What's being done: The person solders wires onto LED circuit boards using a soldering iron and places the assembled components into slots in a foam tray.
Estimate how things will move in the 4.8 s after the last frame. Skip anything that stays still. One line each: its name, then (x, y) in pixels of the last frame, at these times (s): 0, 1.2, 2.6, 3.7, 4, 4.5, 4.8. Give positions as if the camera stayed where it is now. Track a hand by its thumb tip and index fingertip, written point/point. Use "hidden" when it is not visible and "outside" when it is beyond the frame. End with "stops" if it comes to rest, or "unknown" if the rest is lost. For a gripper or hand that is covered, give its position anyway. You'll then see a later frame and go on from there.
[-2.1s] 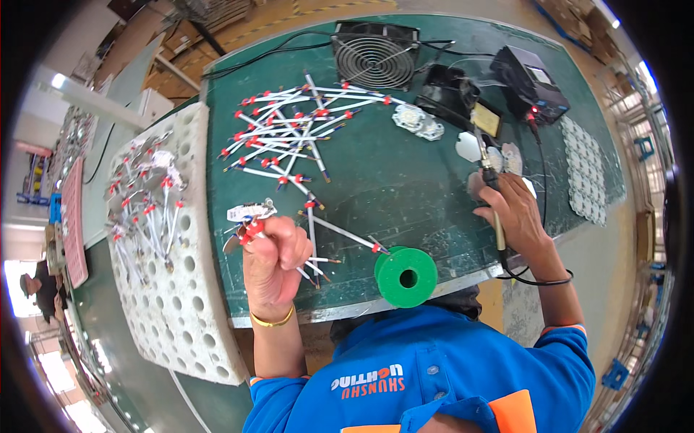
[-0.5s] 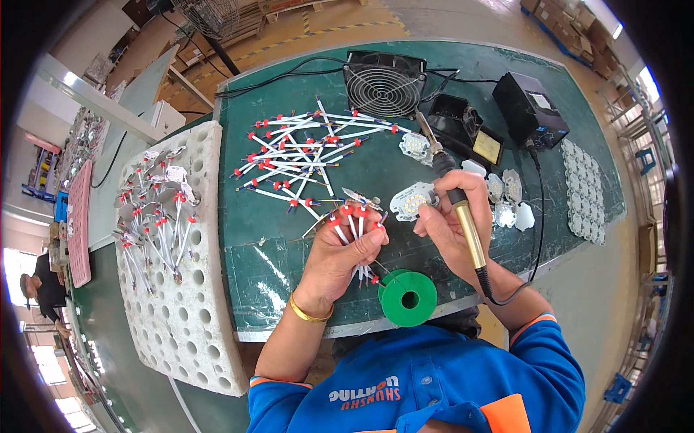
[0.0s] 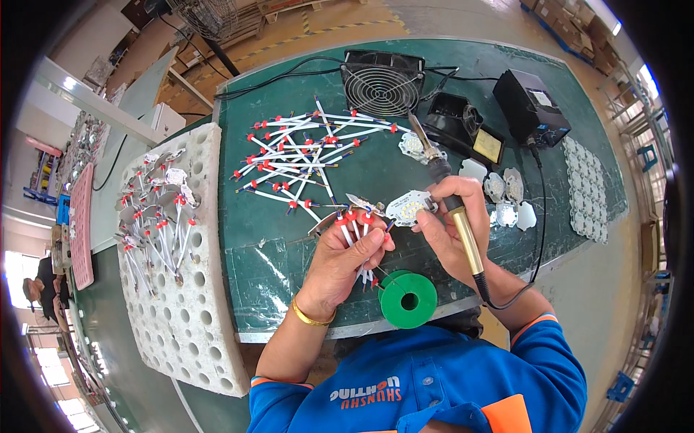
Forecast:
soldering iron: (449, 193) (435, 208) (450, 216) (450, 308) (449, 307) (445, 304) (452, 302)
bunch of wired LED boards: (351, 222) (353, 227) (326, 251) (322, 265) stops
white LED board: (410, 208) (400, 213) (373, 232) (367, 241) (368, 242) (366, 238) (363, 235)
left hand: (374, 230)/(382, 223) (391, 233)/(383, 221) (365, 256)/(357, 249) (365, 270)/(358, 264) (365, 272)/(360, 263) (362, 266)/(356, 257) (357, 260)/(356, 268)
right hand: (419, 214)/(435, 192) (418, 217)/(431, 204) (416, 252)/(433, 229) (452, 334)/(443, 320) (451, 332)/(442, 319) (445, 309)/(433, 317) (450, 302)/(445, 314)

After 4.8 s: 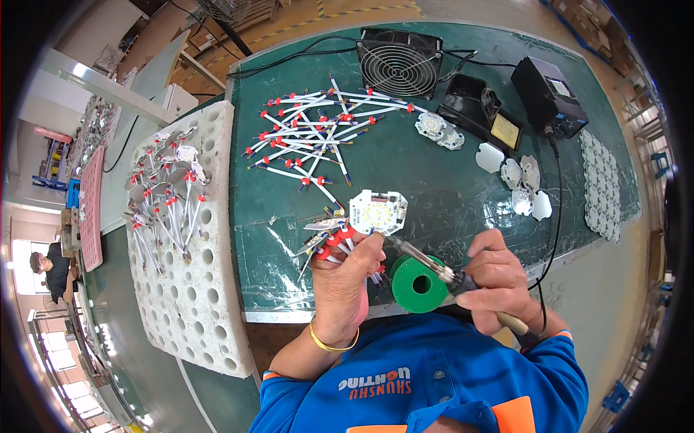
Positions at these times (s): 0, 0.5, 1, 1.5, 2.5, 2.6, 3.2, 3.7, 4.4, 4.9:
soldering iron: (466, 288) (442, 195) (447, 205) (459, 219) (480, 281) (479, 281) (471, 288) (467, 280) (442, 221) (442, 220)
bunch of wired LED boards: (333, 237) (359, 236) (354, 223) (360, 229) (347, 251) (347, 251) (346, 254) (343, 252) (361, 231) (362, 223)
white LED board: (377, 213) (412, 221) (411, 214) (423, 223) (411, 242) (413, 242) (416, 243) (412, 241) (419, 237) (421, 252)
left hand: (370, 238)/(369, 247) (403, 244)/(398, 242) (387, 230)/(391, 212) (398, 234)/(398, 220) (392, 253)/(386, 235) (393, 254)/(386, 236) (395, 260)/(388, 240) (388, 254)/(381, 236) (399, 242)/(401, 228) (396, 240)/(404, 234)
right hand: (465, 288)/(459, 299) (421, 218)/(428, 195) (420, 218)/(433, 213) (424, 233)/(450, 230) (482, 308)/(481, 295) (482, 306)/(478, 299) (473, 298)/(460, 312) (469, 291)/(458, 299) (426, 238)/(433, 228) (431, 247)/(442, 233)

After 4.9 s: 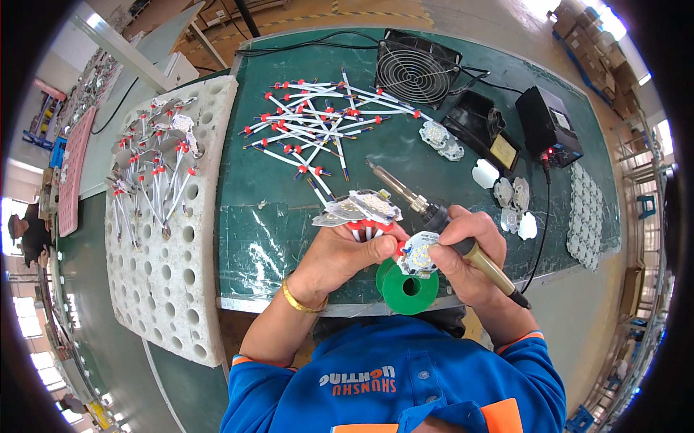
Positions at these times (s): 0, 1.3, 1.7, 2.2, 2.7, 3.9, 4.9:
soldering iron: (445, 225) (484, 196) (485, 193) (488, 193) stops
bunch of wired LED boards: (361, 219) (195, 224) (127, 230) (135, 219) (135, 216) (138, 220) (140, 209)
left hand: (395, 239)/(400, 235) (217, 222)/(226, 213) (142, 231)/(153, 221) (149, 219)/(155, 210) (151, 214)/(152, 217) (147, 231)/(147, 231) (302, 239)/(312, 220)
right hand: (430, 250)/(443, 238) (480, 210)/(480, 200) (481, 208)/(479, 200) (482, 207)/(481, 200) (484, 208)/(483, 201) (483, 208)/(484, 204) (475, 221)/(483, 204)

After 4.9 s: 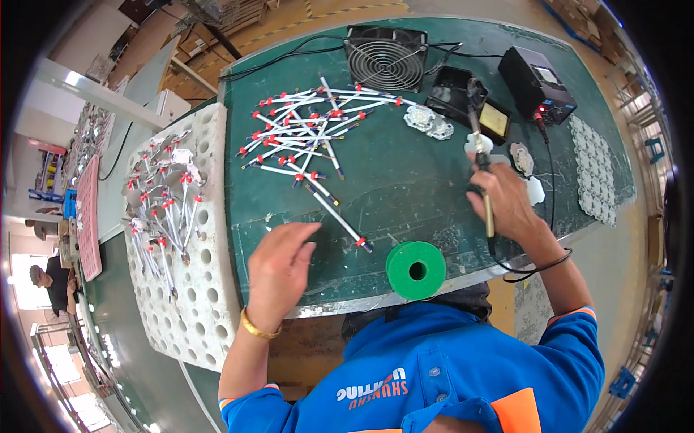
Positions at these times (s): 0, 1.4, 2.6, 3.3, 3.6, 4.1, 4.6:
soldering iron: (484, 168) (438, 167) (434, 175) (465, 158) (460, 160) (454, 167) (449, 169)
white LED board: (478, 146) (412, 198) (411, 193) (436, 182) (431, 182) (425, 184) (424, 183)
white wire with red clip: (340, 220) (370, 191) (367, 199) (382, 202) (383, 208) (385, 207) (393, 203)
left hand: (306, 246)/(310, 226) (402, 198)/(396, 176) (391, 195)/(390, 197) (396, 203)/(394, 190) (400, 206)/(395, 192) (400, 209)/(395, 195) (398, 202)/(394, 191)
right hand: (475, 197)/(477, 178) (425, 192)/(429, 174) (407, 200)/(420, 179) (432, 189)/(452, 166) (426, 189)/(446, 164) (425, 188)/(443, 168) (426, 187)/(439, 171)

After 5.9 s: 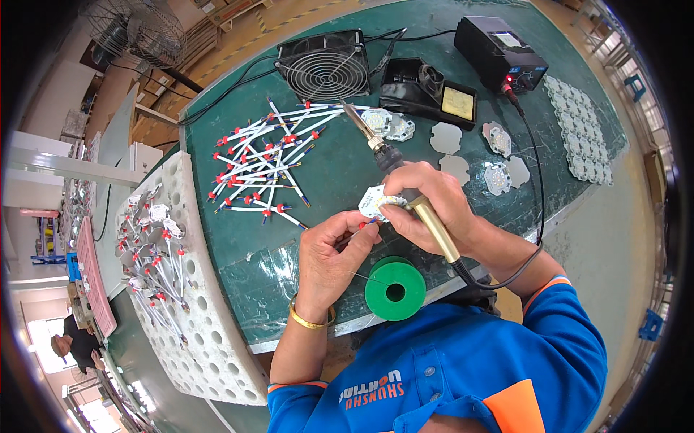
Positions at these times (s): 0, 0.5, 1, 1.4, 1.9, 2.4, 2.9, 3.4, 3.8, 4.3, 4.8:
soldering iron: (403, 182) (397, 188) (393, 195) (422, 189) (447, 293) (438, 297) (434, 297) (444, 289) (392, 199) (396, 207) (403, 211)
white LED board: (381, 202) (377, 212) (375, 216) (359, 220) (335, 248) (342, 248) (339, 247) (334, 241) (372, 239) (375, 230) (379, 232)
white wire with red clip: (356, 231) (353, 235) (353, 238) hidden hidden hidden (333, 277) (344, 273) (352, 271) (349, 257) (357, 254)
left hand: (373, 227)/(375, 223) (375, 230)/(373, 224) (373, 233)/(371, 231) (355, 239)/(351, 249) (345, 266)/(343, 274) (350, 267)/(346, 274) (348, 267)/(345, 273) (342, 260)/(340, 275) (371, 255)/(367, 256) (364, 252)/(339, 219) (368, 249)/(370, 227)
right hand: (386, 207)/(392, 188) (385, 215)/(386, 198) (385, 222)/(384, 203) (396, 224)/(400, 199) (468, 341)/(444, 304) (449, 321)/(436, 313) (439, 303)/(427, 312) (445, 297)/(435, 307) (389, 231)/(384, 218) (381, 231)/(389, 223) (381, 236)/(396, 231)

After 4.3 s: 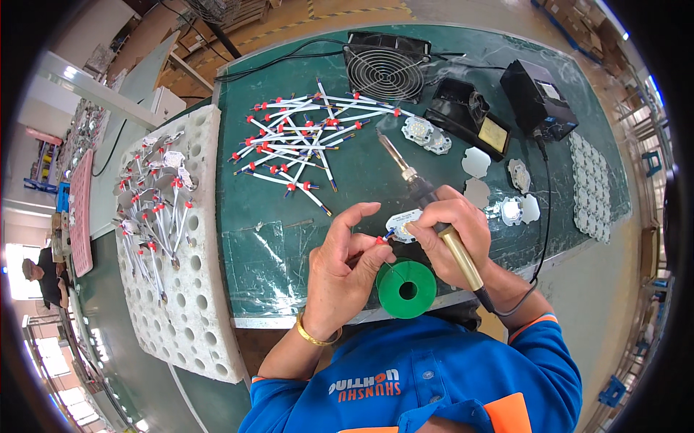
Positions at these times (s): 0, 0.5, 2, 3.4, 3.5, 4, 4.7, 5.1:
soldering iron: (432, 209) (438, 214) (475, 275) (454, 298) (454, 299) (459, 290) (449, 285) (450, 281)
white LED board: (406, 226) (409, 229) (398, 253) (402, 257) (402, 257) (397, 255) stops
white wire with red clip: (372, 247) (380, 246) (362, 263) (367, 267) (367, 267) (360, 264) stops
left hand: (388, 245)/(371, 208) (394, 243)/(397, 224) (375, 256)/(376, 246) (374, 261)/(379, 255) (375, 261)/(379, 255) (375, 253)/(377, 248) stops
right hand: (409, 229)/(423, 221) (410, 233)/(428, 230) (463, 315)/(466, 292) (456, 307)/(448, 315) (456, 308)/(448, 316) (456, 301)/(447, 308) (453, 296)/(445, 300) (457, 287)/(449, 292)

